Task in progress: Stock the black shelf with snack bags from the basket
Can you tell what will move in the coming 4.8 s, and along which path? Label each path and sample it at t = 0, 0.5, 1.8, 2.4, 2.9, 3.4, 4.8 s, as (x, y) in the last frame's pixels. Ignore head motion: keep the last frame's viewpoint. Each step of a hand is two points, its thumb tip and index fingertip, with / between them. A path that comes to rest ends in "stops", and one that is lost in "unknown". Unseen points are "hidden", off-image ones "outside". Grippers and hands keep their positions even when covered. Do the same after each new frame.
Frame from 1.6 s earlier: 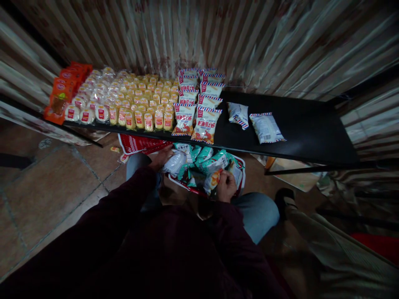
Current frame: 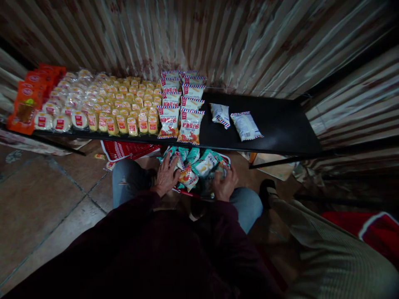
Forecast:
white snack bag with striped edges: (175, 173) (177, 169) (180, 171) (183, 176) (181, 176) (181, 176) (178, 172)
left hand: (180, 171)/(178, 158) (183, 179)/(180, 162) (191, 180)/(195, 168) (189, 180)/(194, 168) stops
right hand: (212, 172)/(216, 166) (208, 175)/(216, 163) (200, 180)/(199, 170) (215, 176)/(218, 173) (218, 177)/(222, 175) (237, 175)/(238, 174) (216, 157)/(216, 153)

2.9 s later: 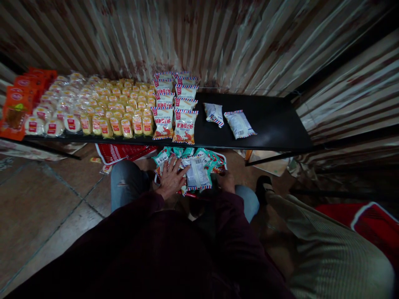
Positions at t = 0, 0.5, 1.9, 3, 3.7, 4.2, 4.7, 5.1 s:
left hand: (184, 179)/(189, 167) (183, 179)/(189, 167) (184, 180)/(189, 169) (186, 180)/(189, 171) (186, 181)/(190, 171) (186, 181)/(191, 172) (186, 180)/(189, 170) (178, 175)/(180, 166)
right hand: (214, 175)/(218, 173) (232, 173)/(233, 172) (211, 155)/(211, 152) (193, 152)/(189, 151) (196, 155)/(197, 157) (197, 156)/(198, 159) (200, 168)/(202, 158) (205, 169)/(215, 158)

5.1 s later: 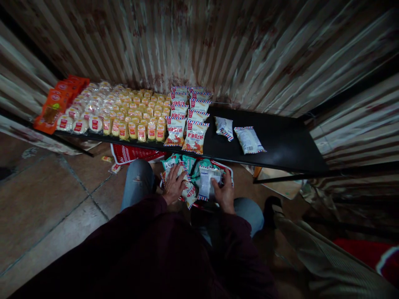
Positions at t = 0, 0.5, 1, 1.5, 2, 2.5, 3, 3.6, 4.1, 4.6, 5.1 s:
white snack bag with striped edges: (209, 183) (200, 188) (202, 184) (205, 180) (207, 183) (206, 185) (210, 189) (206, 187) (204, 184) stops
white snack bag with striped edges: (183, 185) (179, 183) (180, 181) (182, 175) (184, 176) (182, 175) (177, 170) (183, 175) stops
left hand: (184, 182)/(187, 174) (178, 179)/(175, 167) (177, 178)/(176, 167) (177, 172)/(177, 161) (180, 175)/(179, 164) (177, 178)/(174, 168) (174, 175)/(171, 164) (181, 176)/(178, 164) (188, 187)/(182, 169) (190, 184)/(188, 169) unknown
right hand: (212, 180)/(222, 170) (204, 183)/(205, 177) (188, 196)/(190, 185) (194, 188)/(195, 180) (190, 192)/(195, 180) (192, 190)/(195, 179) (191, 182)/(196, 171) (202, 188)/(213, 178) (201, 185)/(211, 176) (204, 183)/(210, 174) (200, 187)/(211, 177)

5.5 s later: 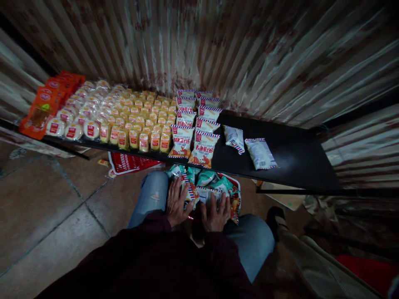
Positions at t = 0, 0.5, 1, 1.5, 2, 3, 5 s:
white snack bag with striped edges: (209, 200) (212, 202) (216, 208) stops
left hand: (192, 202)/(189, 184) (186, 200)/(184, 183) (183, 197)/(182, 182) (188, 198)/(186, 184) (184, 198)/(184, 184) (200, 203)/(203, 188) (240, 161)/(233, 151)
right hand: (204, 203)/(212, 194) (198, 205)/(201, 194) (192, 198)/(193, 187) (196, 189)/(199, 181) (194, 197)/(191, 187) (234, 157)/(235, 150) (233, 148)/(234, 140)

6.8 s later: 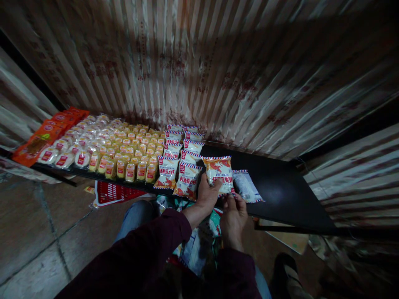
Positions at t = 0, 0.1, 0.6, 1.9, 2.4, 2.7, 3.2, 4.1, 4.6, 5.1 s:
white snack bag with striped edges: (219, 174) (216, 174) (215, 174) (223, 191) (228, 200) (219, 203) (211, 212) (210, 201) (223, 201) (226, 197)
left hand: (221, 179)/(214, 173) (219, 179)/(213, 173) (217, 178)/(210, 171) (217, 191)/(207, 177) (215, 197)/(212, 195) (209, 206)/(206, 207) (202, 218)/(199, 206) (199, 205)/(197, 201) (204, 215)/(209, 200) (219, 215)/(214, 195)
right hand: (229, 195)/(232, 195) (228, 194)/(233, 193) (223, 194)/(228, 193) (234, 202)/(236, 196) (240, 202)/(251, 188) (234, 196)/(234, 190) (226, 193)/(227, 203) unknown

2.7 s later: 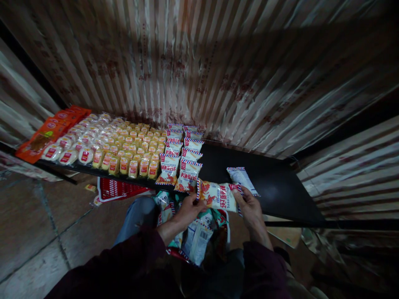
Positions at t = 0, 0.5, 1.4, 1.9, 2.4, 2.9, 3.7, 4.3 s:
white snack bag with striped edges: (219, 196) (212, 204) (211, 194) (223, 193) (225, 189) (215, 189) (214, 190) (226, 190)
left hand: (210, 199)/(207, 200) (203, 209)/(200, 200) (201, 198)/(198, 195) (206, 207)/(209, 193) (220, 206)/(215, 189) (219, 204)/(215, 193) (210, 196)/(213, 187) (216, 204)/(219, 192)
right hand: (233, 190)/(233, 186) (225, 187)/(227, 197) unknown

